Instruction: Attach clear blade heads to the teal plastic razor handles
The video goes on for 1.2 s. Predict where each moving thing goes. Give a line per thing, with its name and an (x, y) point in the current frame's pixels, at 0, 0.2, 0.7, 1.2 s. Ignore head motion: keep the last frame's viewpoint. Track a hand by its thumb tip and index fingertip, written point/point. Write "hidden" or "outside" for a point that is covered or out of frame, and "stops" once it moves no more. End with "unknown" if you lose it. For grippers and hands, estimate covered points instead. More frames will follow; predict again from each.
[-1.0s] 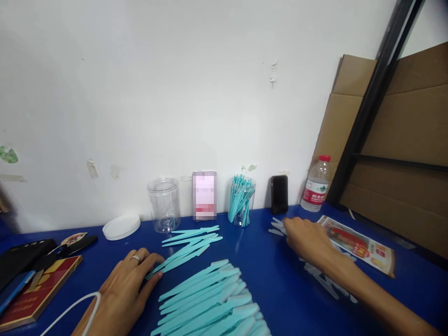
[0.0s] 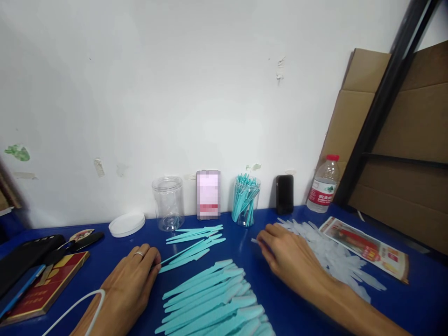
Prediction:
clear blade head: (255, 241) (252, 251) stops
right hand: (264, 240)/(263, 248) (261, 253)/(258, 257) stops

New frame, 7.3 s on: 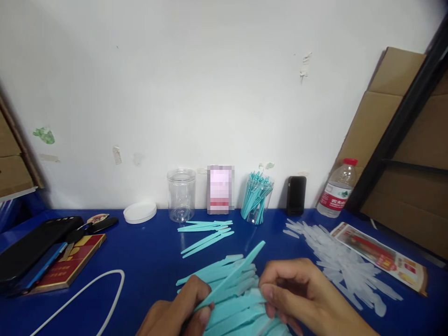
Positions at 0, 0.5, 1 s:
teal razor handle: (234, 301) (232, 302) (230, 271)
clear blade head: (256, 293) (255, 292) (255, 265)
right hand: (254, 288)/(267, 312) (253, 292)/(265, 309) (260, 258)/(269, 273)

